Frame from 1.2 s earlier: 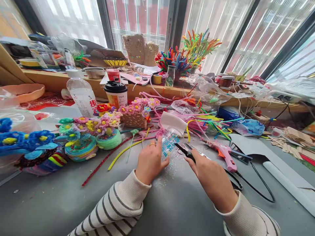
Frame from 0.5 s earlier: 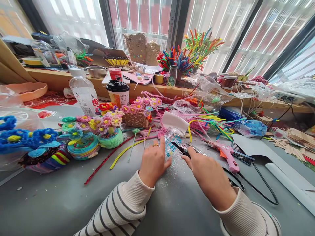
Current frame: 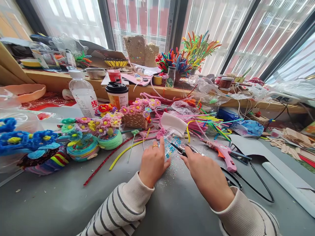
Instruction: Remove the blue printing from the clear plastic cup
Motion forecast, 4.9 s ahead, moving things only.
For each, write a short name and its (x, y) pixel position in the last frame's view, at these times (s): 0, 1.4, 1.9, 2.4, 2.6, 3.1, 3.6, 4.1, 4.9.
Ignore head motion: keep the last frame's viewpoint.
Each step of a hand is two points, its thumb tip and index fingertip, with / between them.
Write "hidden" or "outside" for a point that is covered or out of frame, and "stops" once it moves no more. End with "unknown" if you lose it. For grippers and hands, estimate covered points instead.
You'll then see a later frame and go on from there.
right hand: (184, 158)/(188, 157) (176, 152)/(182, 153) (177, 153)/(182, 152) (179, 155)/(183, 154) (179, 155)/(183, 154) (180, 157)/(184, 156) (181, 156)/(184, 154) (182, 158)/(185, 156) (183, 158)/(186, 157)

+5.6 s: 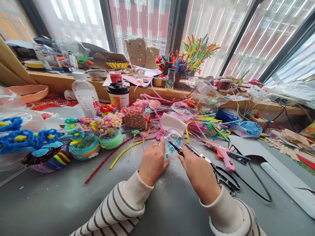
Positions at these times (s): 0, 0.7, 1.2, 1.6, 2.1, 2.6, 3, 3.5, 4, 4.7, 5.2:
black utility knife: (179, 151) (178, 151) (181, 154) (183, 155) (179, 153) (180, 154) (189, 152) (181, 151) (177, 149) (177, 149) (181, 152)
right hand: (181, 157)/(184, 155) (181, 157)/(184, 156) (182, 160)/(185, 157) (183, 161)/(186, 159) (181, 158)/(184, 156) (182, 159)/(185, 157) (187, 158)/(193, 159) (181, 156)/(187, 157) (178, 155)/(182, 154) (179, 155)/(182, 154) (181, 158)/(184, 157)

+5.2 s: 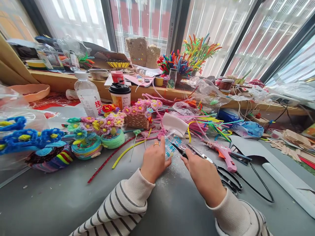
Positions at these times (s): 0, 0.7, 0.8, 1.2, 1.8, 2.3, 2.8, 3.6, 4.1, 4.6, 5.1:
black utility knife: (182, 152) (183, 152) (178, 150) (181, 152) (194, 152) (189, 149) (181, 150) stops
left hand: (168, 155)/(162, 137) (169, 156)/(163, 137) (168, 155)/(162, 137) (168, 155)/(161, 137) (168, 154)/(161, 136) (168, 153)/(162, 140) (168, 156)/(161, 139) (167, 157)/(160, 141) (170, 159)/(159, 140) (169, 158)/(159, 143) (170, 158)/(159, 142)
right hand: (182, 157)/(186, 157) (184, 157)/(186, 155) (182, 156)/(185, 154) (184, 158)/(186, 156) (195, 159)/(199, 160) (190, 155)/(190, 152) (183, 155)/(184, 153) (179, 157)/(181, 156) (181, 158)/(182, 156) (182, 156)/(182, 152) (182, 157)/(183, 155)

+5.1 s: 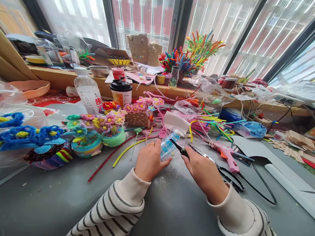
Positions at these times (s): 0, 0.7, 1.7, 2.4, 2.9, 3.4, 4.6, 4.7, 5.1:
right hand: (183, 156)/(185, 154) (184, 157)/(185, 156) (183, 158)/(183, 157) (184, 158)/(184, 156) (187, 162)/(187, 158) (188, 161)/(187, 158) (180, 156)/(182, 152) stops

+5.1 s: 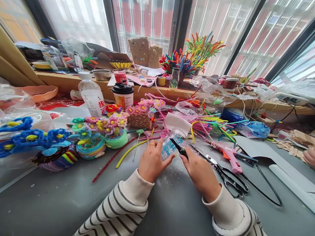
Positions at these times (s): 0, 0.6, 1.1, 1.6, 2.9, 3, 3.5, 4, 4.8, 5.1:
black utility knife: (181, 150) (182, 152) (178, 149) (181, 152) (182, 153) (184, 154) (178, 149) (182, 154) (183, 153) (184, 156)
right hand: (182, 156)/(184, 154) (184, 158)/(185, 155) (183, 157)/(184, 154) (185, 159)/(185, 156) (186, 161)/(186, 156) (187, 161)/(187, 156) (186, 159)/(186, 156) (186, 161)/(186, 156) stops

